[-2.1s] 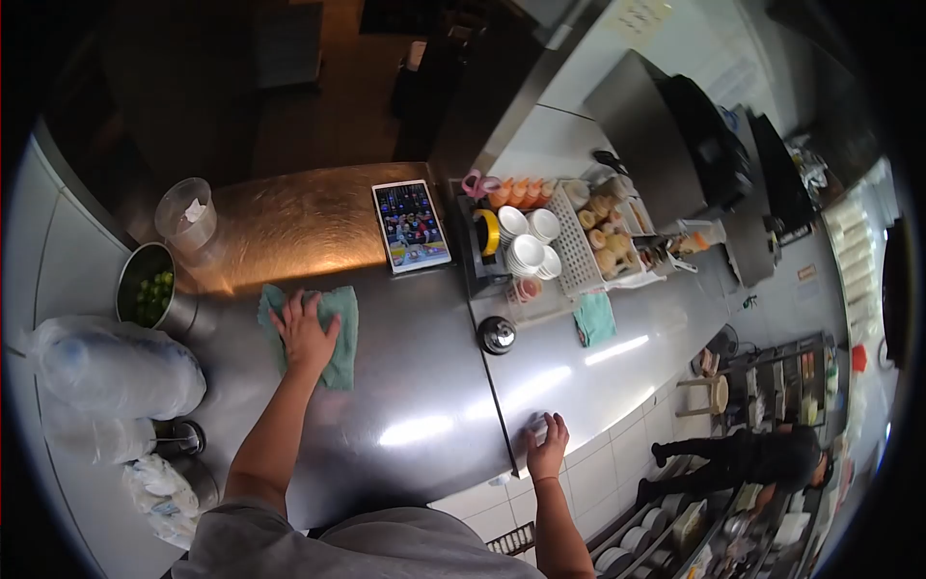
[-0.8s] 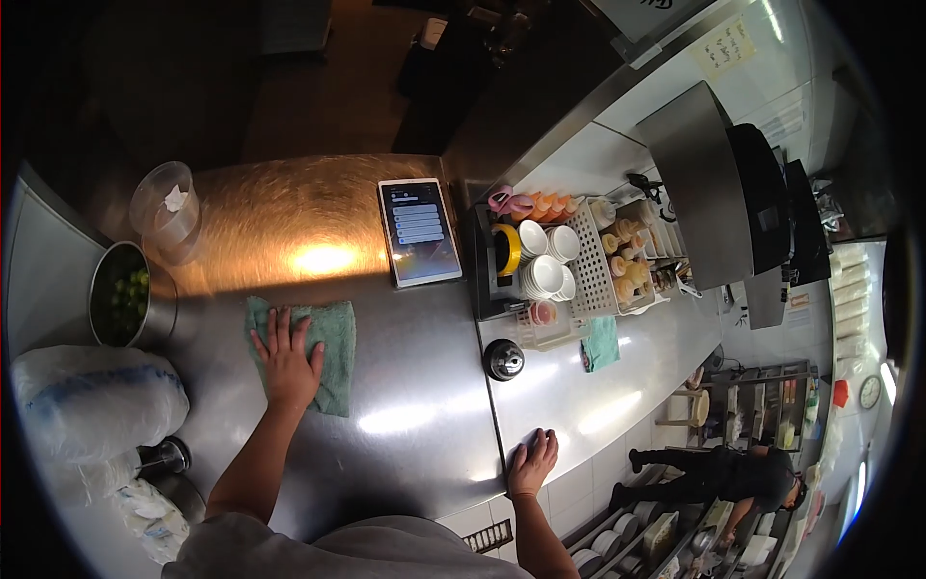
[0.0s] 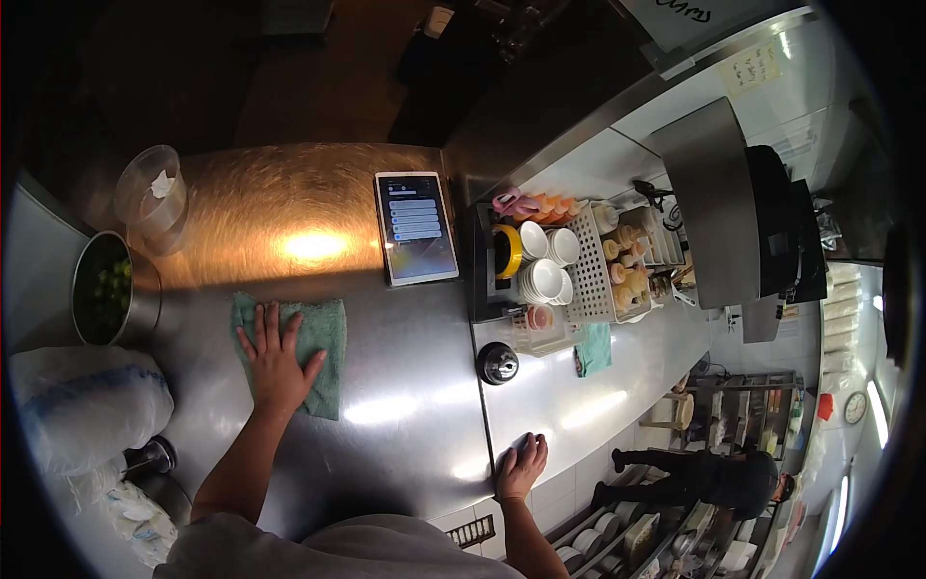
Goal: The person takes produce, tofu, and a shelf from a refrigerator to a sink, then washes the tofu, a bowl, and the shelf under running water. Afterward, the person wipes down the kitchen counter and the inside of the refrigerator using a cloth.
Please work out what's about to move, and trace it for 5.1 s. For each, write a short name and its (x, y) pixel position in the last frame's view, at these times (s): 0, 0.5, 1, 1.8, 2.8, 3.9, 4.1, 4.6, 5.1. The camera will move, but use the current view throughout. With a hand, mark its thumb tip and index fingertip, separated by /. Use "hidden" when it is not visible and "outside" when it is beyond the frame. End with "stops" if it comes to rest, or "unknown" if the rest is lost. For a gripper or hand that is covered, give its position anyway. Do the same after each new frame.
green cleaning cloth: (301, 352) (301, 344) (327, 419) outside hidden hidden hidden hidden hidden
left hand: (314, 351)/(294, 318) (317, 341)/(296, 306) (352, 428)/(326, 393) outside outside unknown

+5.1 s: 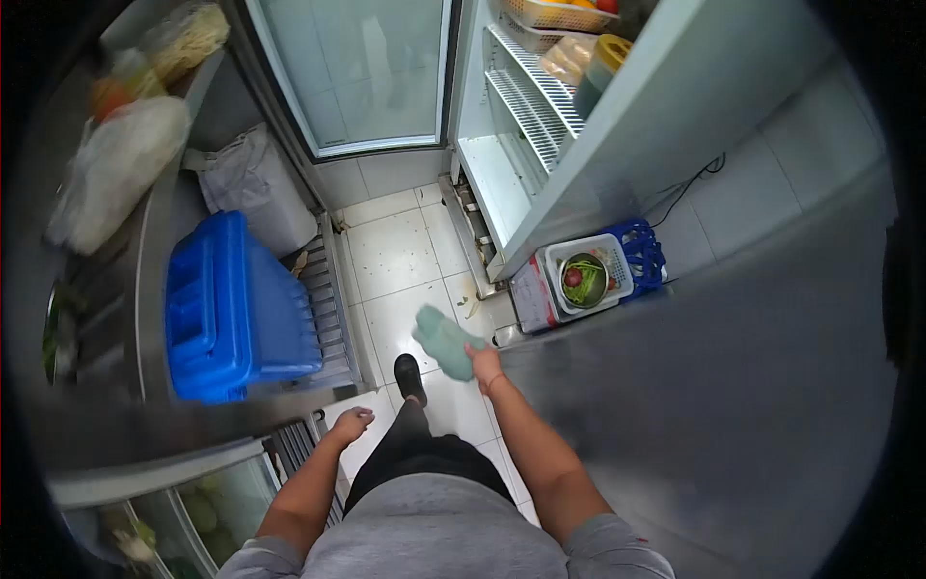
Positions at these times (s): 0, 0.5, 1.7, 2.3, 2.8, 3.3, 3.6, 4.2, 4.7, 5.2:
green cleaning cloth: (446, 342) (486, 176) (546, 161) (526, 137) (580, 176) (552, 132) (475, 142) (480, 143) (484, 176) (488, 204)
left hand: (373, 414)/(370, 412) (362, 297)/(360, 298) (413, 285)/(411, 286) (400, 289)/(396, 291) (379, 288)/(377, 290) (376, 269)/(376, 270) (382, 278)/(382, 279) (379, 317)/(380, 315) (379, 302)/(379, 302) (379, 302)/(380, 303)
right hand: (465, 345)/(466, 342) (482, 186)/(495, 170) (578, 154)/(583, 152) (529, 141)/(546, 142) (569, 173)/(581, 179) (547, 133)/(554, 130) (473, 148)/(479, 141) (469, 146)/(482, 140) (472, 183)/(485, 180) (492, 203)/(508, 204)

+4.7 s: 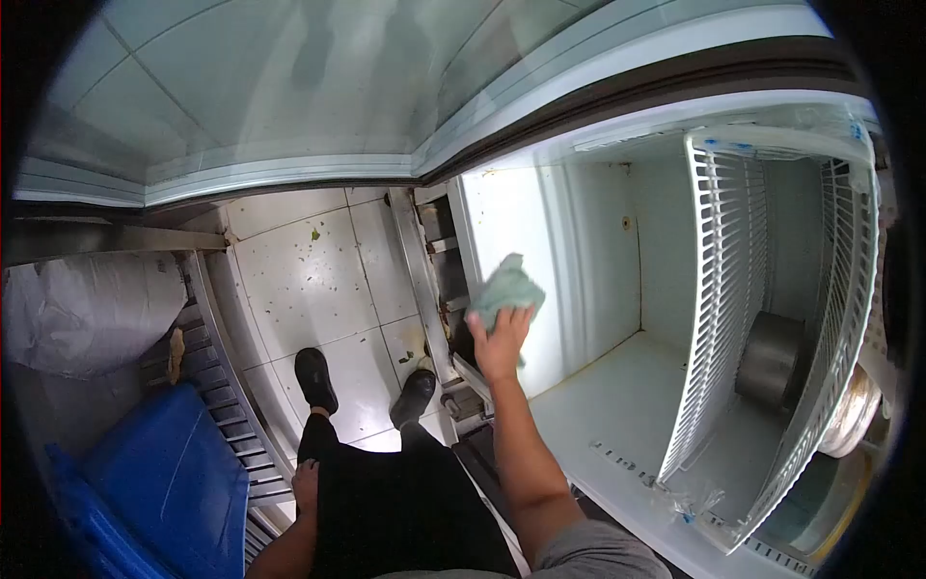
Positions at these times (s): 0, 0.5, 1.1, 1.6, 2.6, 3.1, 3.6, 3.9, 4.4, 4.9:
green cleaning cloth: (506, 294) (499, 339) (621, 300) (605, 179) (513, 311) (489, 213) (527, 267) (527, 344) (592, 352) (470, 482)
steel pot of bean sprouts: (773, 360) (773, 360) (773, 360) (773, 360) (773, 360) (773, 360) (773, 360) (773, 360) (773, 360) (773, 384)
left hand: (319, 472)/(317, 463) (319, 471)/(318, 464) (312, 457)/(307, 451) (316, 452)/(312, 445) (324, 460)/(326, 457) (329, 477)/(328, 473) (325, 473)/(324, 469) (326, 474)/(324, 470) (333, 472)/(325, 472) (753, 443)/(769, 416)
right hand: (483, 311)/(506, 299) (509, 348)/(533, 347) (629, 309)/(634, 312) (618, 164)/(626, 154) (479, 318)/(517, 297) (462, 198)/(489, 188) (509, 281)/(541, 254) (495, 366)/(529, 337) (574, 352)/(588, 347) (485, 487)/(478, 461)

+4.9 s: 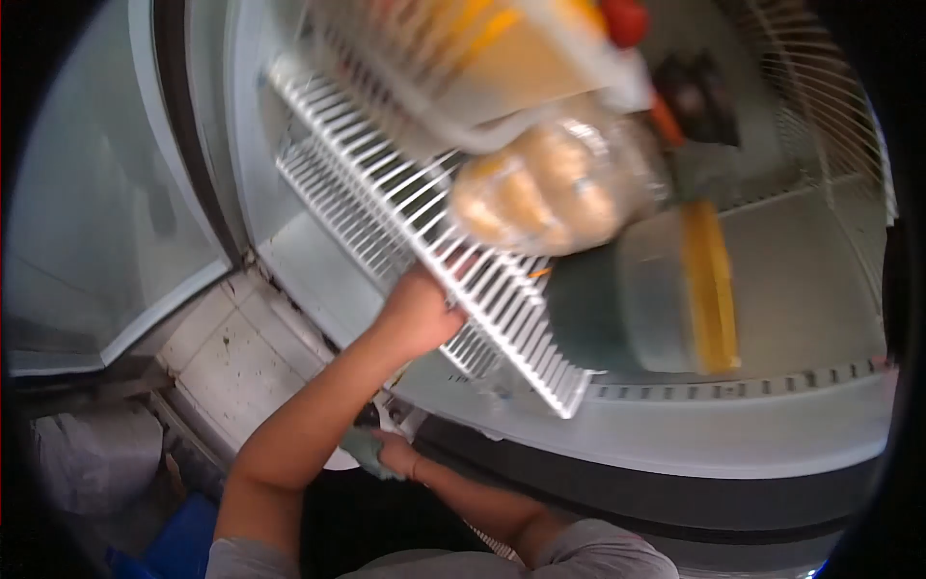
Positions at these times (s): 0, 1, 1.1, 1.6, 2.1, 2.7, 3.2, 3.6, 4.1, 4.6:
green cleaning cloth: (368, 450) (438, 454) (430, 456) (422, 469) (380, 453) (344, 459) (336, 437) (355, 440) (404, 338) (282, 255)
steel pot of bean sprouts: (547, 232) (482, 299) (462, 340) (332, 429) hidden hidden hidden hidden hidden hidden
left hand: (473, 297)/(475, 265) (491, 364)/(481, 314) (462, 405)/(432, 386) (359, 541)/(307, 552) unknown
right hand: (381, 450)/(366, 432) (449, 463)/(438, 441) (441, 463)/(430, 439) (439, 476)/(420, 443) (391, 449)/(375, 441) (357, 452)/(335, 451) (335, 425)/(336, 433) (361, 434)/(346, 430) (396, 345)/(414, 339) (283, 284)/(282, 262)

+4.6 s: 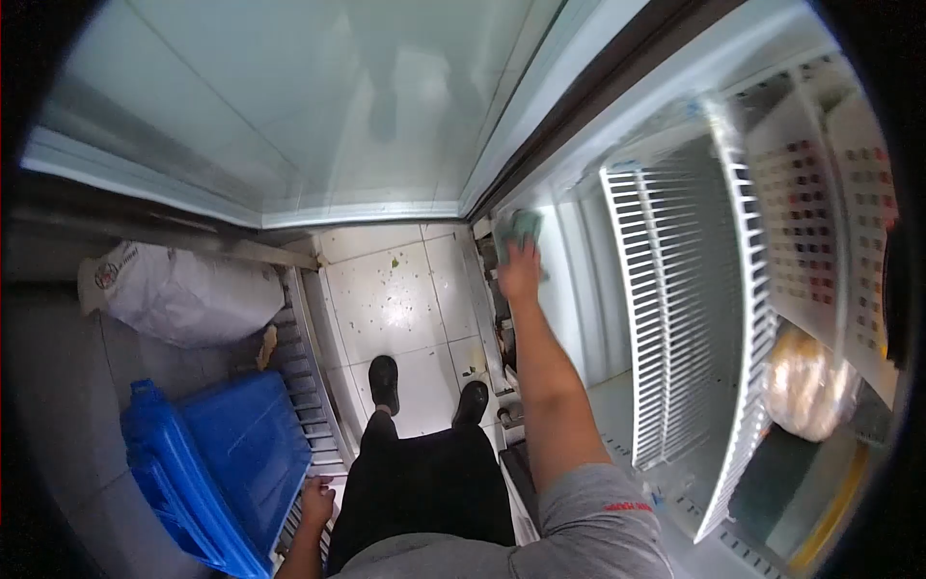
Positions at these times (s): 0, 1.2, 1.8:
green cleaning cloth: (518, 234) (466, 532) outside
left hand: (331, 493)/(328, 482) outside outside
right hand: (505, 262)/(514, 241) (461, 540)/(461, 526) outside

